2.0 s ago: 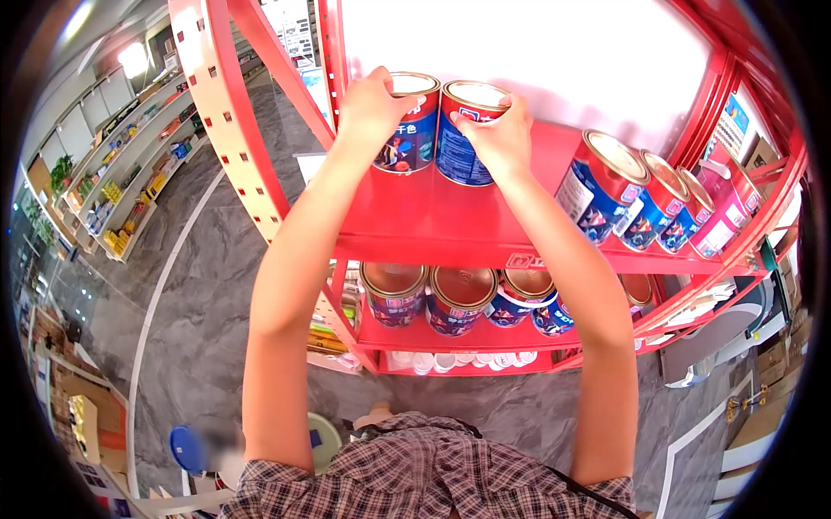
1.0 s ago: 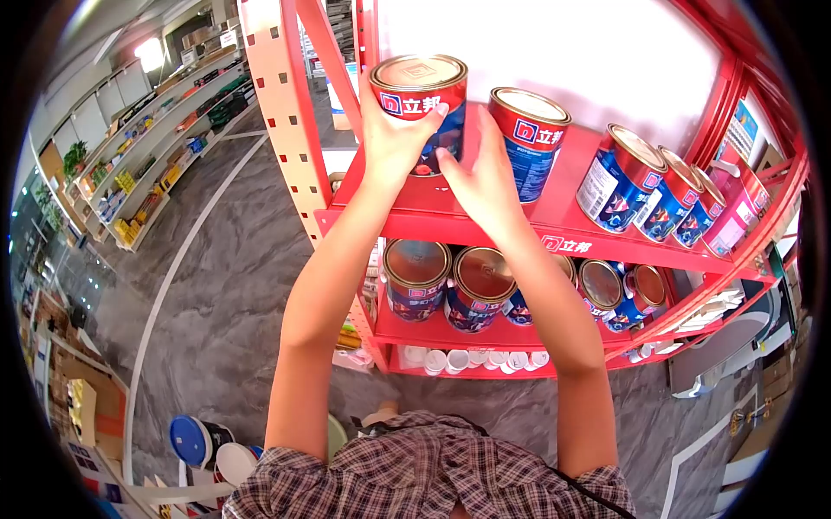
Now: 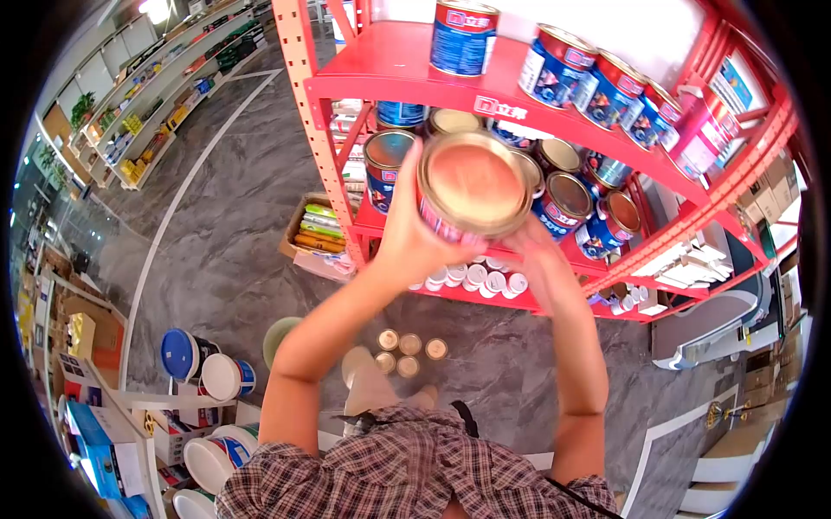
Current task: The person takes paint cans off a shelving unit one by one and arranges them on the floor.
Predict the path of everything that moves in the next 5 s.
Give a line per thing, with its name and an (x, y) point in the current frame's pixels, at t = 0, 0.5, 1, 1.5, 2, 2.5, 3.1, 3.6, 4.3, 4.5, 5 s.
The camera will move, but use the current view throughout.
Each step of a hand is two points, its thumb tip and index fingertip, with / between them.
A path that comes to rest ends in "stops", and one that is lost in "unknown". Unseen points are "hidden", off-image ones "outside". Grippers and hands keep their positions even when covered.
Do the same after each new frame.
small blue and red paint can: (473, 189) (471, 362) (490, 385) (457, 379) (436, 372) stops
small blue and red paint can: (464, 38) (464, 38) (464, 38) (464, 38) (464, 38) (464, 38) (464, 38) (464, 38) (469, 35) (479, 45) (464, 235)
left hand: (484, 245)/(416, 143) (470, 390)/(463, 337) (484, 393)/(478, 372) (455, 382)/(448, 371) (436, 372)/(426, 368) (437, 368)/(435, 365) (441, 306)/(444, 307) (465, 128)/(438, 95) (488, 45)/(433, 9) (502, 61)/(436, 18) (475, 282)/(414, 217)
right hand: (526, 230)/(504, 202) (477, 374)/(483, 363) (496, 393)/(504, 380) (460, 386)/(467, 374) (442, 374)/(445, 365) (444, 377)/(449, 371) (468, 325)/(469, 316) (533, 174)/(535, 154) (526, 109)/(527, 81) (535, 89)/(538, 66) (491, 236)/(486, 224)

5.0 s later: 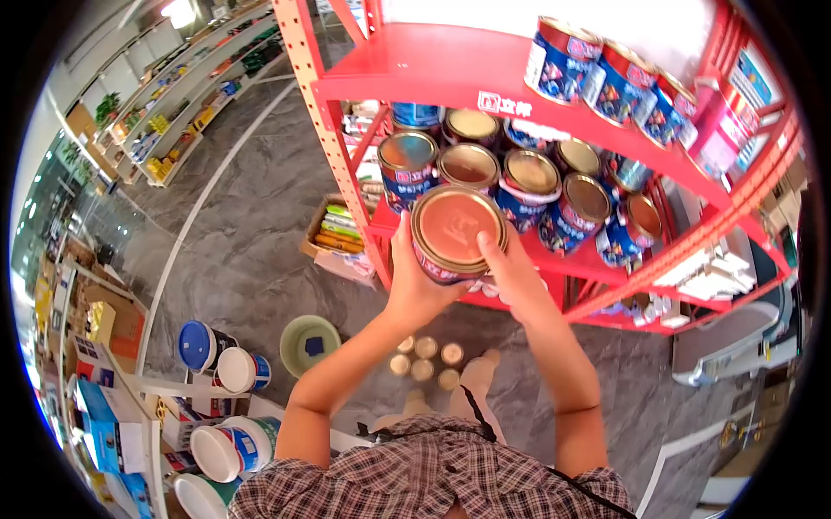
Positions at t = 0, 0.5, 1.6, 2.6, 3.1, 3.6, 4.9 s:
small blue and red paint can: (458, 234) (501, 370) (481, 368) (476, 361) stops
small blue and red paint can: (562, 61) (562, 61) (562, 61) (562, 61) (562, 61) (562, 61) (589, 151)
left hand: (469, 282)/(406, 213) (495, 401)/(482, 352) (479, 370)/(471, 366) (481, 360)/(484, 355) (489, 299)/(495, 289) (569, 116)/(551, 75) (598, 205)/(548, 121)
right hand: (482, 233)/(484, 223) (514, 375)/(522, 362) (488, 370)/(490, 365) (495, 359)/(497, 353) (530, 317)/(538, 302) (615, 153)/(621, 125) (647, 153)/(613, 143)

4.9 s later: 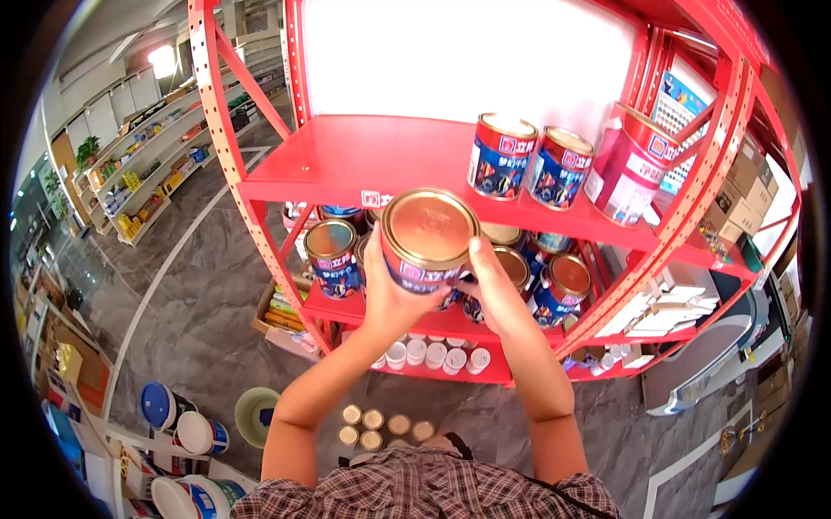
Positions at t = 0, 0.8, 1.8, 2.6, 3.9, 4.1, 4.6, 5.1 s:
small blue and red paint can: (428, 241) (442, 421) (445, 460) (422, 450) stops
small blue and red paint can: (501, 157) (501, 157) (501, 157) (501, 157) (501, 157) (501, 157) (495, 152) (484, 154)
left hand: (444, 289)/(380, 222) (443, 454)/(433, 407) (437, 469)/(432, 452) (422, 455)/(416, 451) (431, 380)/(433, 378) (440, 338)/(443, 325) (531, 184)/(480, 141) (524, 165)/(475, 129)
right hand: (476, 234)/(458, 228) (457, 427)/(466, 405) (452, 461)/(457, 452) (428, 448)/(429, 443) (452, 395)/(452, 390) (477, 354)/(480, 345) (555, 196)/(598, 179) (553, 170)/(591, 155)

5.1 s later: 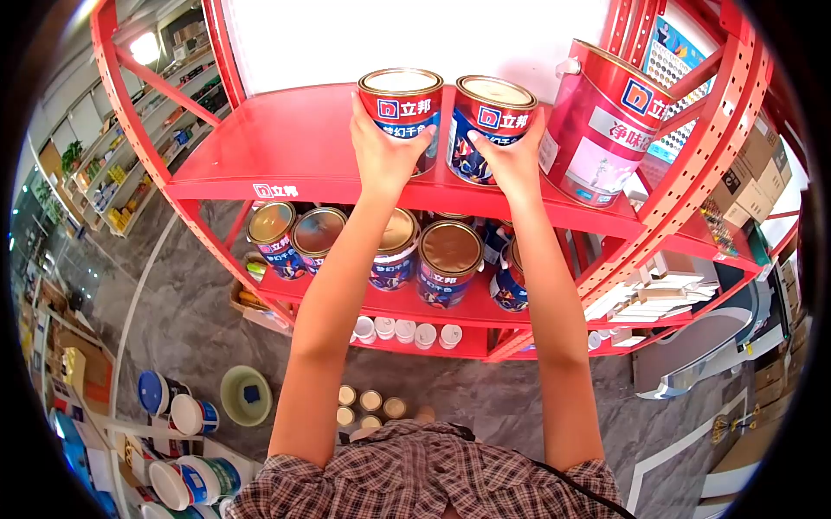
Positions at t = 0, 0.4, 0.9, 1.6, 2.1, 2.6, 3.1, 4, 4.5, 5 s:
small blue and red paint can: (400, 119) (400, 127) (351, 205) (355, 407) (406, 442) (434, 434) (428, 421) (418, 408) stops
left hand: (428, 131)/(352, 95) (429, 138)/(351, 99) (379, 253)/(282, 189) (354, 442)/(328, 394) (407, 465)/(393, 434) (428, 446)/(421, 425) (423, 426)/(420, 416) (414, 413)/(413, 411) (398, 407)/(401, 401) (373, 357)/(377, 347)
right hand: (471, 134)/(538, 111) (487, 128)/(548, 104) (397, 188)/(385, 190) (362, 407)/(372, 392) (413, 440)/(421, 430) (445, 434)/(447, 427) (436, 418)/(439, 413) (426, 407)/(429, 404) (423, 409)/(436, 400) (392, 369)/(406, 346)

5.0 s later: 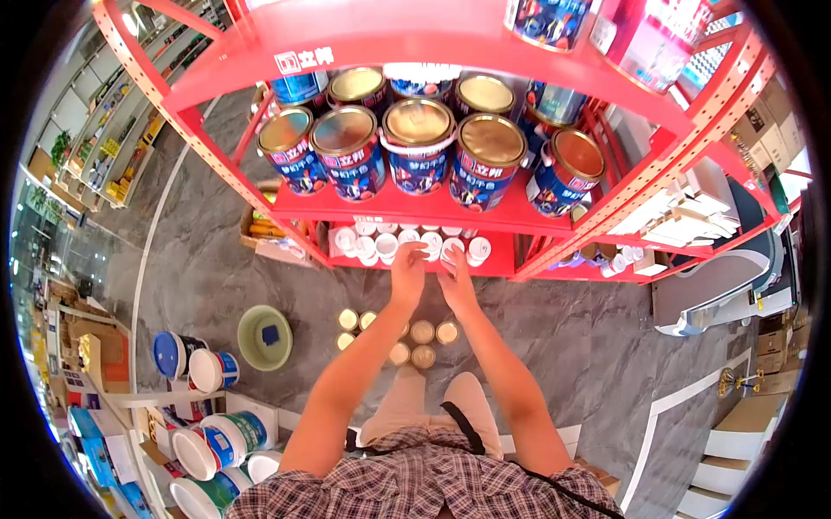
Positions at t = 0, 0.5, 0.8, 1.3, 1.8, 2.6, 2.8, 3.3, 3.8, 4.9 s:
small blue and red paint can: (547, 22) (547, 22) (547, 22) (548, 1) (544, 117) (481, 355) (487, 367) (474, 369) (453, 358) (461, 355)
left hand: (418, 260)/(423, 245) (499, 91)/(504, 54) (567, 28)/outside (585, 22)/outside (577, 177)/(477, 47) (465, 366)/(456, 347) (468, 374)/(463, 361) (460, 377)/(457, 368) (450, 363)/(442, 357) (456, 331)/(465, 315)
right hand: (439, 273)/(453, 246) (579, 115)/(590, 88) (600, 44)/(607, 21) (578, 2)/outside (581, 157)/(603, 89) (498, 355)/(496, 343) (502, 364)/(501, 353) (483, 365)/(482, 357) (461, 356)/(462, 350) (480, 339)/(481, 325)

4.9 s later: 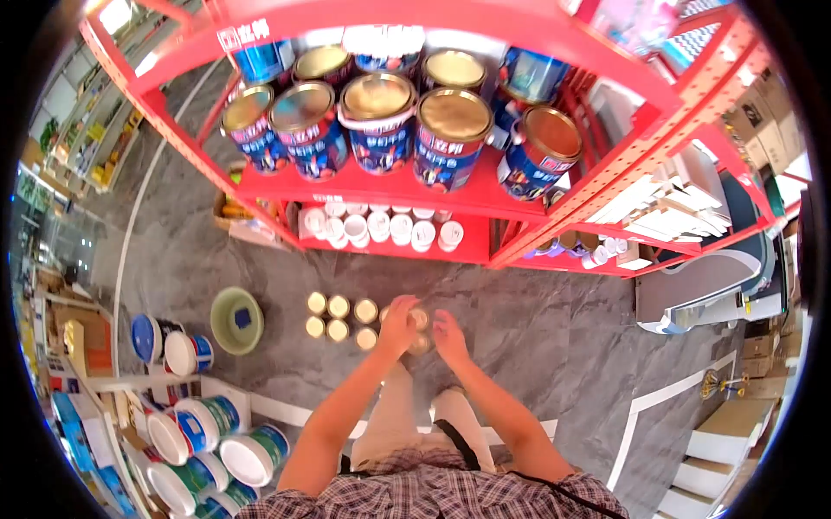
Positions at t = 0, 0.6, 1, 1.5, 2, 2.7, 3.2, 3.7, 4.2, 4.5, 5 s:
large red and pink paint can: (632, 23) (632, 23) outside outside outside outside outside outside outside outside (592, 46)
left hand: (408, 318)/(417, 301) (551, 85)/(582, 60) outside outside outside outside outside outside outside unknown
right hand: (436, 328)/(438, 312) (620, 169)/(627, 142) (687, 36)/(686, 29) (687, 5)/outside outside/(663, 3) (649, 7)/outside outside outside outside outside (741, 63)/(691, 20)

